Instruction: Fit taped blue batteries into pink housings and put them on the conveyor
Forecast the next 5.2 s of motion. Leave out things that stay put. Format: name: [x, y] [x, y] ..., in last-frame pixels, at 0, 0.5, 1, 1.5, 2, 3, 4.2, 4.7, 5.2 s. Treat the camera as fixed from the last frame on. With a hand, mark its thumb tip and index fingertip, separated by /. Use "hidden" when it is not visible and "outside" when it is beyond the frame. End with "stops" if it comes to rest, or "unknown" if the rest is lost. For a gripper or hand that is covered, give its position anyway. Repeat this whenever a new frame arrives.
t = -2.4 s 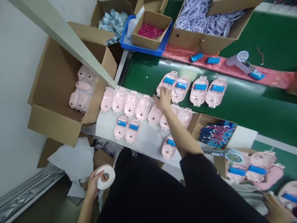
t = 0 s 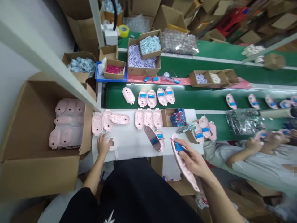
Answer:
white tape roll: [112, 144] [112, 143] [112, 143] [112, 143] [112, 143] [112, 143] [112, 143] [117, 148] [125, 154]
pink housing with blue battery: [184, 161] [216, 143] [167, 93] [143, 95] [139, 98] [146, 95] stops
pink housing with blue battery: [153, 138] [175, 114] [153, 89] [125, 93] [130, 92] stops
pink housing with blue battery: [160, 139] [160, 139] [160, 139] [160, 139] [160, 139] [160, 139] [168, 143] [205, 97] [194, 95]
pink plastic housing: [129, 95] [132, 94] [122, 115] [125, 144] [124, 153] [116, 144] [136, 137] stops
left hand: [111, 138]/[107, 134] [135, 96]/[125, 93] [126, 122]/[112, 120] [129, 146]/[118, 147] [128, 155]/[116, 155] [119, 146]/[108, 143] [113, 158]/[110, 150] unknown
right hand: [179, 151]/[173, 141] [218, 137]/[212, 123] [167, 91]/[158, 85] [142, 92]/[137, 89] [140, 96]/[137, 93] [122, 123]/[121, 118] [173, 148]/[171, 154] [217, 102]/[212, 106] [186, 105]/[181, 103]

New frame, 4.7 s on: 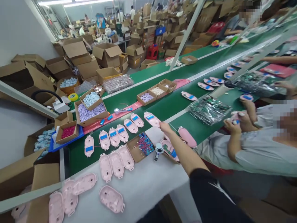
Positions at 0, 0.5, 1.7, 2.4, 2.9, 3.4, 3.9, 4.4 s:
right hand: [158, 123]/[158, 128] [132, 141]/[131, 140] outside outside outside [124, 192]/[124, 188] [142, 154]/[140, 148] [136, 157]/[138, 151]

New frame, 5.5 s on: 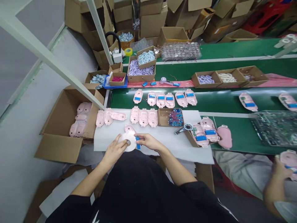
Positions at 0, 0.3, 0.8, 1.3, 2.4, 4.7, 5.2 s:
white tape roll: [128, 142] [125, 138] [122, 140] [107, 136] [110, 134] [111, 135] [116, 130]
pink plastic housing: [130, 130] [130, 130] [130, 130] [130, 130] [134, 143] [142, 96] [142, 96]
blue battery with wires: [138, 142] [136, 139] [134, 131] [142, 131] [143, 135] [142, 94] [142, 94]
left hand: [121, 147]/[129, 143] [120, 144]/[128, 141] [120, 148]/[127, 142] [110, 143]/[111, 138] [129, 150]/[131, 140] [113, 141]/[112, 135] [117, 137]/[118, 131]
right hand: [135, 142]/[132, 136] [134, 135]/[133, 132] [130, 133]/[130, 132] [137, 131]/[138, 131] [138, 135]/[142, 131] [164, 152]/[162, 159] [129, 136]/[130, 132]

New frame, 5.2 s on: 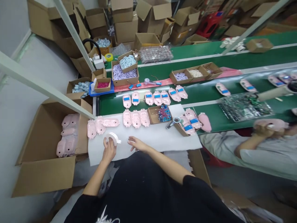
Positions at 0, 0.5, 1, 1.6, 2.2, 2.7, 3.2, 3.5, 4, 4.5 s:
white tape roll: [111, 139] [120, 133] [122, 132] [112, 137] [108, 144] [109, 145] [110, 147] [111, 148] [112, 147] [118, 147]
bunch of blue batteries: hidden hidden hidden hidden [165, 114] [165, 116] [164, 127] [155, 134] [154, 131] [153, 129]
left hand: [114, 147]/[114, 139] [119, 141]/[123, 136] [122, 140]/[125, 135] [119, 143]/[117, 138] [115, 150]/[112, 146] [114, 152]/[112, 147] [115, 153]/[112, 148] [115, 155]/[113, 148] [116, 155]/[114, 149] [120, 155]/[120, 149]
right hand: [127, 142]/[127, 138] [133, 143]/[131, 138] [139, 143]/[136, 142] [162, 119]/[164, 117] [162, 118]/[166, 118] [166, 117]/[164, 118] [166, 124]/[166, 128] [157, 129]/[159, 133] [155, 132]/[156, 130] [154, 136]/[157, 138]

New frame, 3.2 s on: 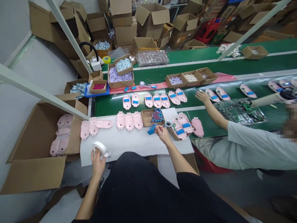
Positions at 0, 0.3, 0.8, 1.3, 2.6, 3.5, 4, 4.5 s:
white tape roll: [99, 148] [100, 149] [101, 149] [106, 148] [116, 151] [106, 142] stops
pink plastic housing: [121, 120] [121, 120] [121, 120] [121, 120] [121, 120] [121, 120] [120, 120] [120, 144]
blue battery with wires: hidden hidden hidden [146, 137] [128, 144] [151, 131] [158, 150] [127, 138]
bunch of blue batteries: [152, 130] [145, 137] [145, 133] stops
left hand: [103, 155]/[101, 149] [103, 156]/[102, 149] [104, 156]/[103, 151] [107, 156]/[108, 151] [110, 159]/[119, 152] [106, 151]/[108, 144] [120, 124]/[118, 124] [116, 151]/[119, 141]
right hand: [155, 127]/[155, 131] [147, 132]/[149, 136] [146, 134]/[148, 132] [145, 139]/[148, 141] [126, 151]/[125, 144] [148, 133]/[149, 129] [155, 149]/[155, 146] [126, 143]/[123, 137]

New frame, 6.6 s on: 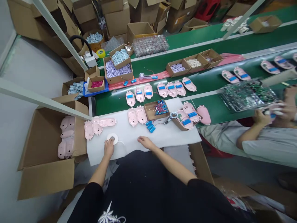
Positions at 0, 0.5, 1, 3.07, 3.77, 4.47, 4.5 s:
white tape roll: [112, 139] [113, 136] [123, 146] [123, 139] stops
pink plastic housing: [133, 117] [133, 117] [133, 117] hidden [132, 147] [129, 104] [129, 103]
blue battery with wires: [152, 129] [152, 129] [153, 129] [156, 140] [131, 140] [128, 101] [129, 100]
left hand: [114, 146]/[115, 141] [116, 143]/[116, 137] [125, 152]/[126, 146] unknown
right hand: [138, 140]/[137, 141] [130, 151]/[132, 152] [152, 131]/[156, 129] [153, 142]/[153, 137] [136, 143]/[128, 138] [167, 159]/[164, 158] [168, 161]/[166, 161]

